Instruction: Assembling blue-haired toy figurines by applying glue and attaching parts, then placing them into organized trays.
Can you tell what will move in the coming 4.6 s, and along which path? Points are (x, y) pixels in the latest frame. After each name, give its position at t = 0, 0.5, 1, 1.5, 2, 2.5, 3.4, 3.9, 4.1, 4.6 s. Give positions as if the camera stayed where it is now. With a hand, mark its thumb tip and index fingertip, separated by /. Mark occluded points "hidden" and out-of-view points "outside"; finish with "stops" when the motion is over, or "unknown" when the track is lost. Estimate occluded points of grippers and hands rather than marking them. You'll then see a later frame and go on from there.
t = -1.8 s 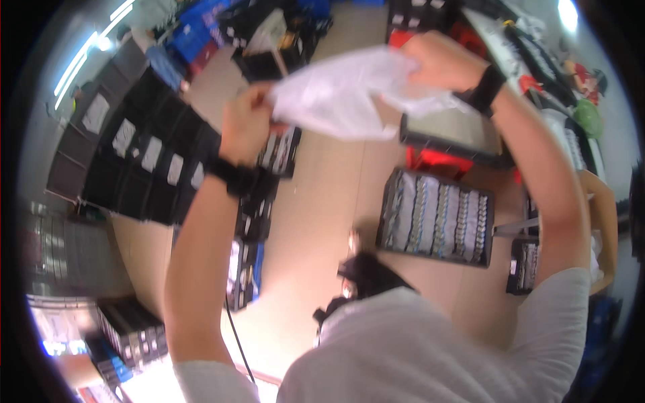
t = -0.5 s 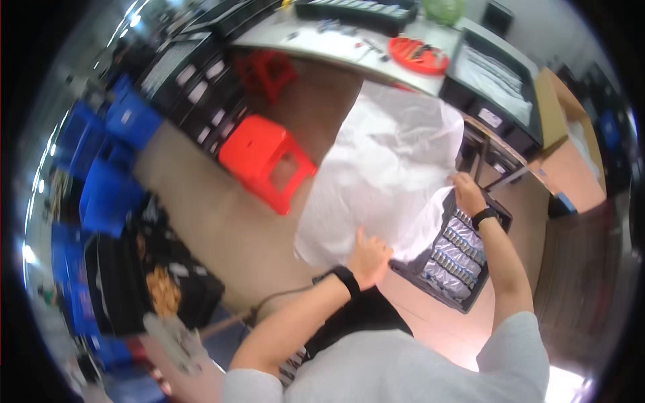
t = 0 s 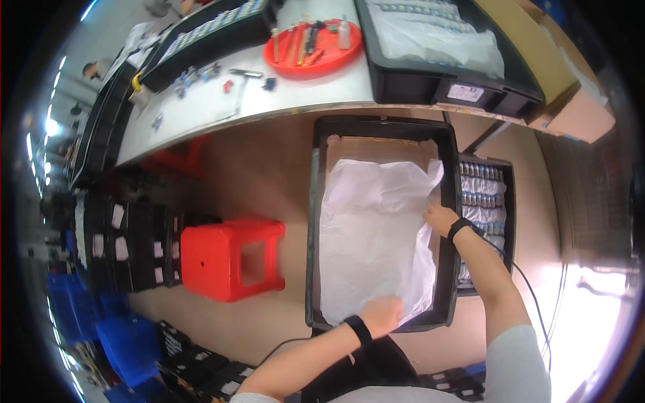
white liner sheet: (376, 242) (384, 236) (377, 224) (372, 230) (368, 224) (373, 215) (380, 225) (380, 230) (383, 228) (381, 222)
left hand: (399, 314)/(395, 311) (361, 211)/(367, 186) (362, 182)/(371, 161) (328, 188)/(345, 169) (306, 167)/(324, 160) (301, 160)/(320, 151) (377, 189)/(396, 168) unknown
right hand: (432, 221)/(429, 219) (427, 203)/(426, 200) (412, 188)/(428, 173) (405, 174)/(422, 162) (420, 159)/(434, 148) (445, 144)/(455, 130) (417, 274)/(437, 275) (431, 310)/(440, 309) (448, 326)/(456, 318) (397, 235)/(419, 213)

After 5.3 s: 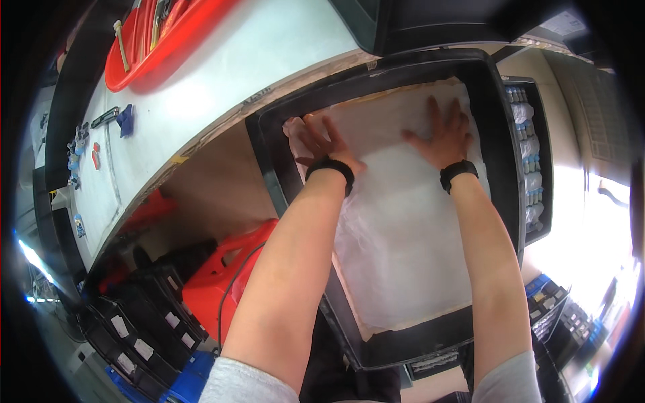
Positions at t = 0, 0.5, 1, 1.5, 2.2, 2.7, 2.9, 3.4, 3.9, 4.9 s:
white liner sheet: (398, 207) (400, 206) (406, 241) stops
left hand: (366, 169)/(327, 121) (337, 150)/(328, 129) (291, 303)/(296, 252) unknown
right hand: (407, 137)/(433, 100) (429, 123)/(449, 99) (439, 308)/(464, 283) (442, 367)/(471, 351) (338, 370)/(337, 359) (330, 358)/(328, 351) (324, 366)/(326, 359) (281, 363)/(277, 357) (288, 271)/(296, 268) (324, 192)/(329, 187)

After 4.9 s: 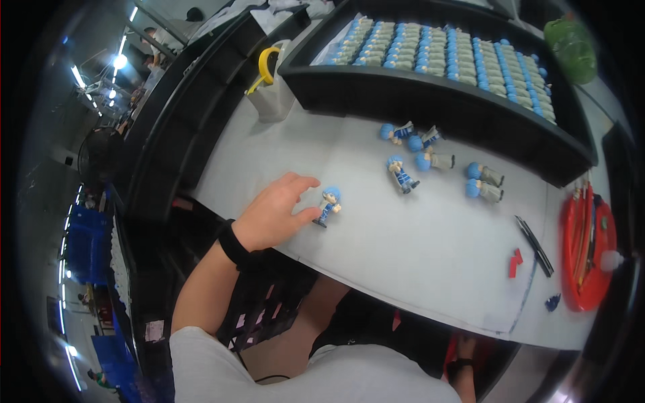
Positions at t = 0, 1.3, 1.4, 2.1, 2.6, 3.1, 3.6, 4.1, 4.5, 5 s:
blue-haired figurine: (402, 175) (431, 264) (430, 264) (432, 260) (431, 261) (433, 261) (436, 260) (436, 271) (483, 365) (520, 329)
left hand: (319, 213)/(319, 189) (432, 278)/(439, 238) (429, 277)/(436, 238) (429, 273)/(437, 237) (425, 270)/(436, 236) (434, 277)/(433, 236) (436, 277)/(437, 238) (427, 260)/(438, 243) (459, 304)/(474, 284) (454, 287)/(462, 272)
right hand: (456, 333)/(459, 330) (418, 296)/(443, 261) (416, 296)/(441, 261) (422, 291)/(439, 268) (422, 291)/(440, 270) (424, 293)/(439, 271) (426, 291)/(442, 271) (443, 294)/(448, 276) (487, 380)/(498, 359) (518, 330)/(519, 331)

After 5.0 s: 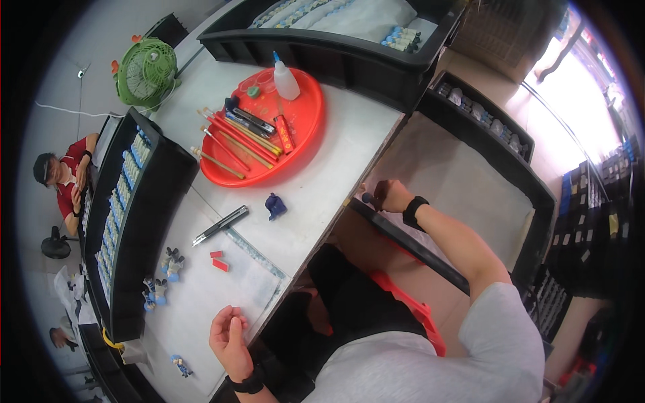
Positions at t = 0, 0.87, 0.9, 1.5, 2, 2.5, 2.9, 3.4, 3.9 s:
blue-haired figurine: hidden (176, 267) (177, 267) (209, 335) (213, 334) (186, 352) (183, 356) stops
blue-haired figurine: (167, 261) (167, 261) (167, 261) (167, 261) (167, 261) (167, 261) (173, 257) (231, 315) (235, 310)
left hand: (235, 319)/(229, 306) (183, 270)/(178, 277) (183, 269)/(179, 276) (213, 336)/(201, 317) (214, 336)/(201, 318) (189, 354)/(178, 346) (191, 355)/(175, 345) (234, 326)/(225, 310) (239, 322)/(229, 307)
right hand: (373, 200)/(378, 196) (374, 188)/(374, 184) (367, 196)/(366, 192) (227, 344)/(208, 314) (233, 340)/(212, 313) (194, 301)/(175, 288) (180, 265)/(182, 253) (222, 255)/(219, 245) (226, 281)/(217, 272)

